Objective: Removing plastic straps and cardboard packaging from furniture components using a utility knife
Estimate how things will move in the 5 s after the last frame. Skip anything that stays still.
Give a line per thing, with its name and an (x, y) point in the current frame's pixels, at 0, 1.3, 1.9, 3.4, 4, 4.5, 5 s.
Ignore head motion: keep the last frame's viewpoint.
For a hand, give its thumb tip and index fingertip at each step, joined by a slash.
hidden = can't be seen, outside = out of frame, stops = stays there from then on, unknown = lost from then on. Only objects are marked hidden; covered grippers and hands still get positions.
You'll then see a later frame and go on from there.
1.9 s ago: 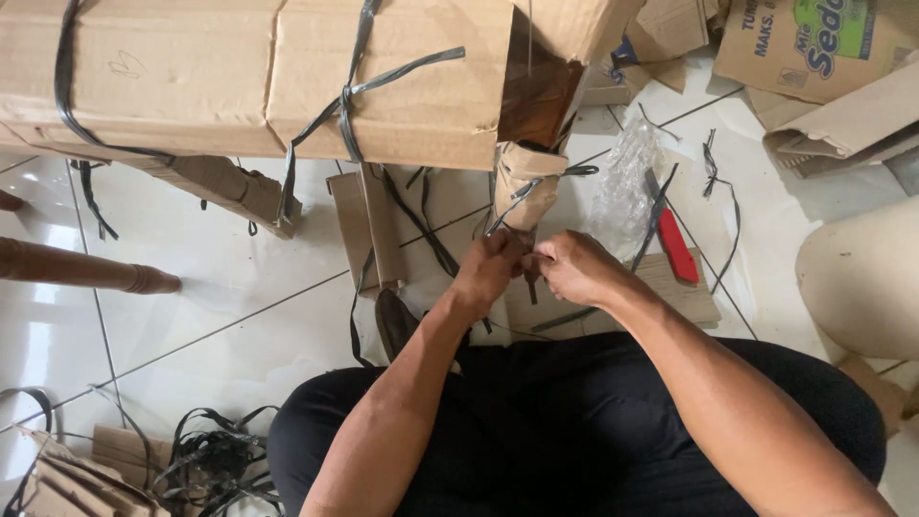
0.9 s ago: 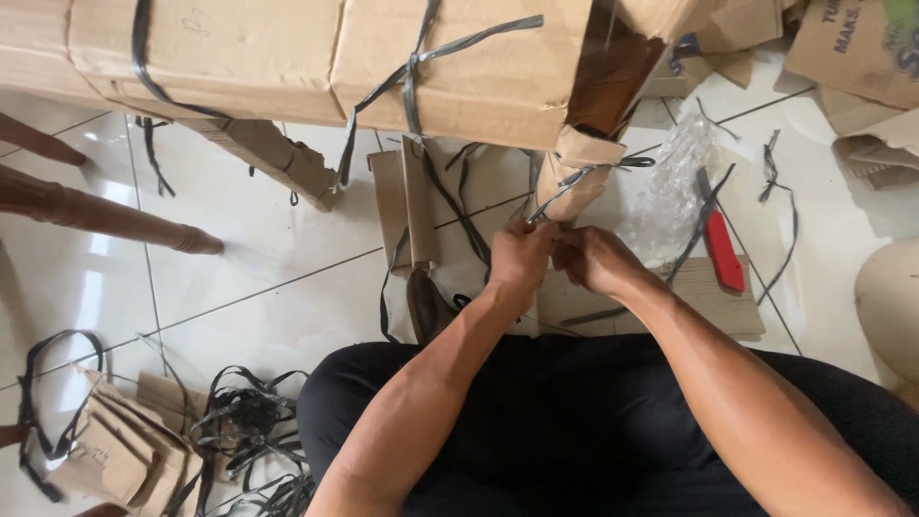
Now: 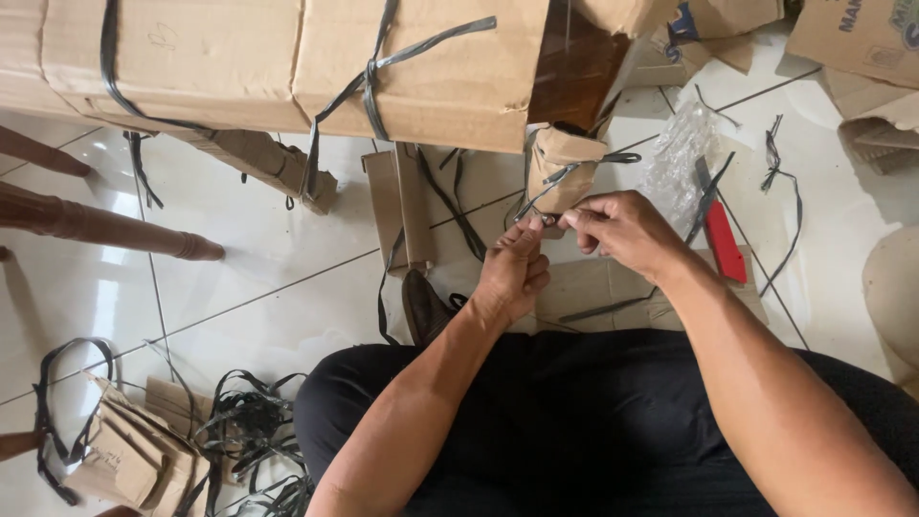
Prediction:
thin black plastic strap: (550, 220) (556, 223) (551, 227) (553, 218) (557, 221) (558, 230) (565, 242)
left hand: (541, 220)/(541, 229) (554, 220)/(558, 229) (552, 222)/(549, 234) (540, 202)/(546, 220) (556, 217)/(537, 212) (550, 223)/(551, 239) (570, 221)/(579, 227)
right hand: (566, 217)/(569, 238) (566, 222)/(562, 219) (568, 224)/(570, 244) (566, 217)/(570, 240) (579, 222)/(582, 233) (602, 209)/(599, 234) (571, 255)/(568, 262)

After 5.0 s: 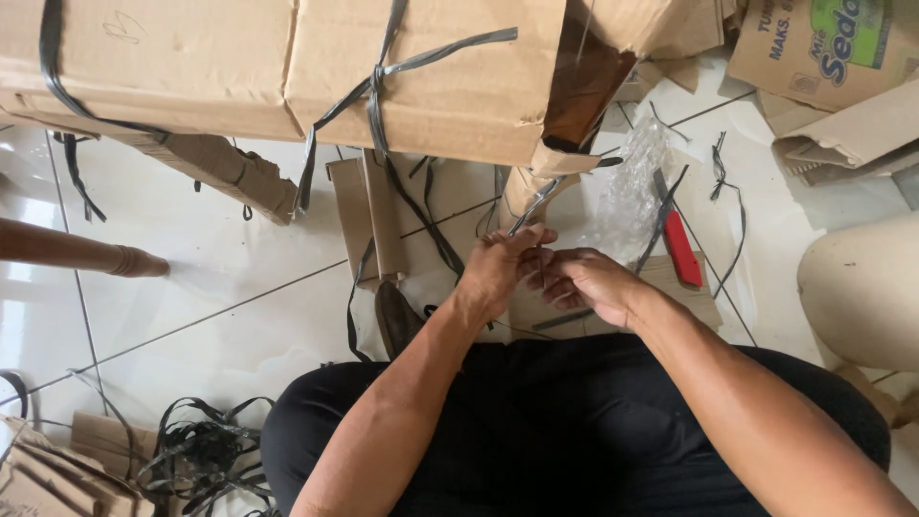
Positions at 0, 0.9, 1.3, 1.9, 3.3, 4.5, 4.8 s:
thin black plastic strap: (537, 250) (536, 247) (531, 246) (528, 230) stops
left hand: (543, 229)/(550, 234) (527, 228)/(519, 239) (528, 226)/(523, 239) (526, 232)/(526, 239) stops
right hand: (543, 262)/(540, 269) (544, 260)/(531, 263) (548, 260)/(538, 260) (538, 226)/(536, 222) (538, 228)/(533, 226) (544, 224)/(531, 235) (535, 232)/(530, 244)

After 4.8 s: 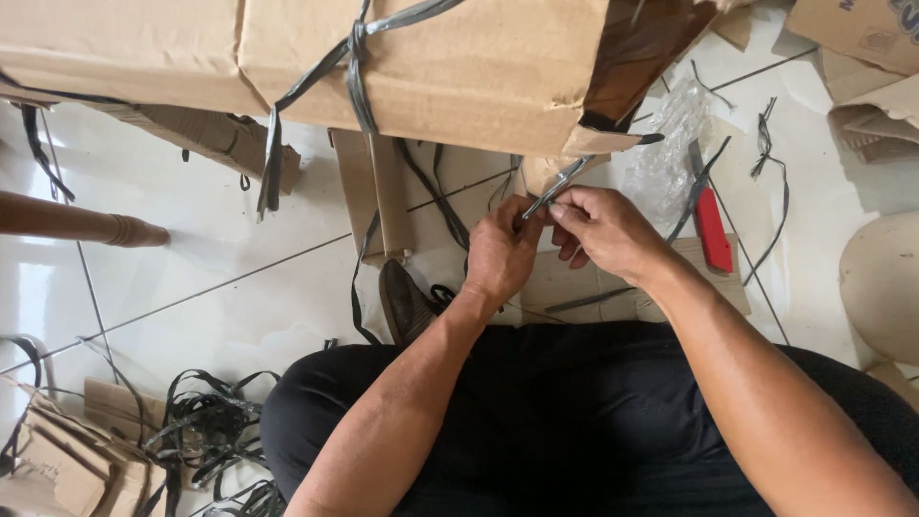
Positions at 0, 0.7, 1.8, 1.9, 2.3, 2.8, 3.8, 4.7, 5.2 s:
thin black plastic strap: (544, 210) (529, 198) hidden hidden hidden hidden (530, 191) stops
left hand: (537, 214)/(544, 219) (496, 205)/(498, 202) (548, 211)/(537, 186) (549, 206)/(528, 182) (511, 217)/(490, 217) (514, 234)/(509, 198) (507, 313)/(492, 319) (538, 329)/(534, 307) (484, 296)/(486, 295)
right hand: (554, 212)/(548, 225) (584, 179)/(575, 190) (550, 199)/(547, 202) (548, 203)/(544, 203) (551, 203)/(546, 208) (549, 200)/(552, 196) (563, 357)/(567, 347) (789, 216)/(795, 223) (739, 190)/(752, 194)

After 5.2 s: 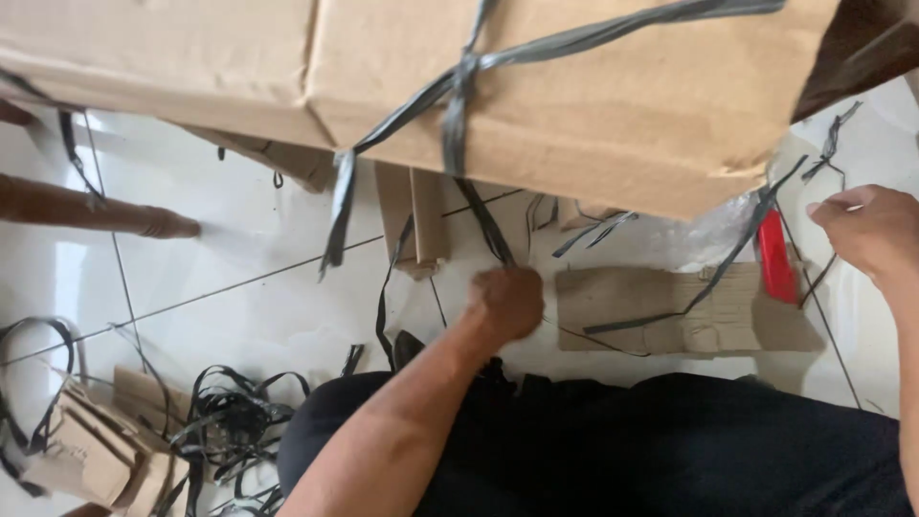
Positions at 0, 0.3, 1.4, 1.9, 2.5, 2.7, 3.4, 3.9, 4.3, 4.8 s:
black plastic strap: (488, 227) (488, 227) (512, 192) (555, 232) (673, 294) (751, 233) (723, 248) (704, 241) (677, 249) (673, 261)
left hand: (519, 307)/(521, 305) (518, 285)/(491, 289) (532, 223)/(531, 209) (531, 272)/(536, 273) (659, 307)/(656, 331) (671, 280)/(675, 273) (707, 314)/(681, 326) (688, 281)/(676, 282) (679, 280)/(666, 266) (666, 278)/(677, 274)
right hand: (807, 207)/(821, 212) (778, 216)/(786, 223) (730, 226)/(730, 230) (702, 252)/(703, 257) (694, 309)/(693, 304) (770, 229)/(755, 235) (729, 246)/(714, 248) (720, 257)/(708, 281) (690, 268)/(691, 272) (696, 268)/(688, 271)

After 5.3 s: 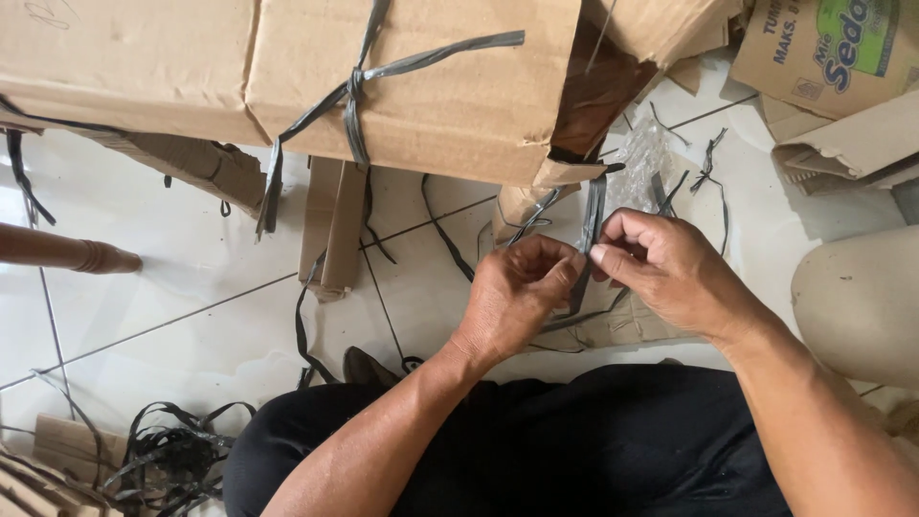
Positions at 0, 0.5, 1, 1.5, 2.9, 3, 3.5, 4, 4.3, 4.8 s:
black plastic strap: (586, 258) (580, 262) (583, 259) (582, 260) (528, 223) (526, 223) (521, 223) (578, 234) (579, 234) (558, 168)
left hand: (572, 262)/(578, 263) (575, 265)/(579, 262) (570, 270)/(573, 268) (571, 274)/(572, 270) (503, 236)/(491, 212) (500, 239)/(481, 221) (501, 234)/(473, 235) (549, 205)/(513, 179) (506, 219)/(508, 169) (476, 164)/(475, 175)
right hand: (596, 252)/(594, 258) (588, 261)/(593, 269) (594, 261)/(592, 256) (589, 261)/(588, 265) (521, 234)/(514, 227) (525, 226)/(516, 217) (517, 229)/(514, 212) (545, 182)/(526, 165) (550, 162)/(537, 155) (549, 152)/(536, 166)

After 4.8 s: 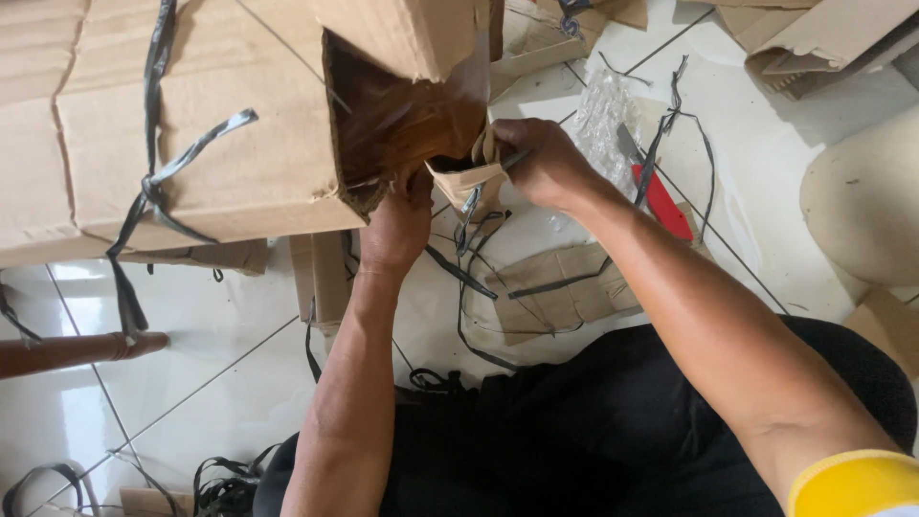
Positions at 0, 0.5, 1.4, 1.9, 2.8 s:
black plastic strap: (503, 155) (494, 237) (541, 122) (464, 198) (540, 130)
left hand: (424, 173)/(428, 183) (469, 244)/(478, 248) (382, 182)/(404, 195) (426, 156)/(455, 178) (452, 209)/(458, 230)
right hand: (485, 143)/(477, 160) (525, 229)/(518, 244) (578, 135)/(565, 157) (477, 193)/(477, 135) (557, 193)/(539, 194)

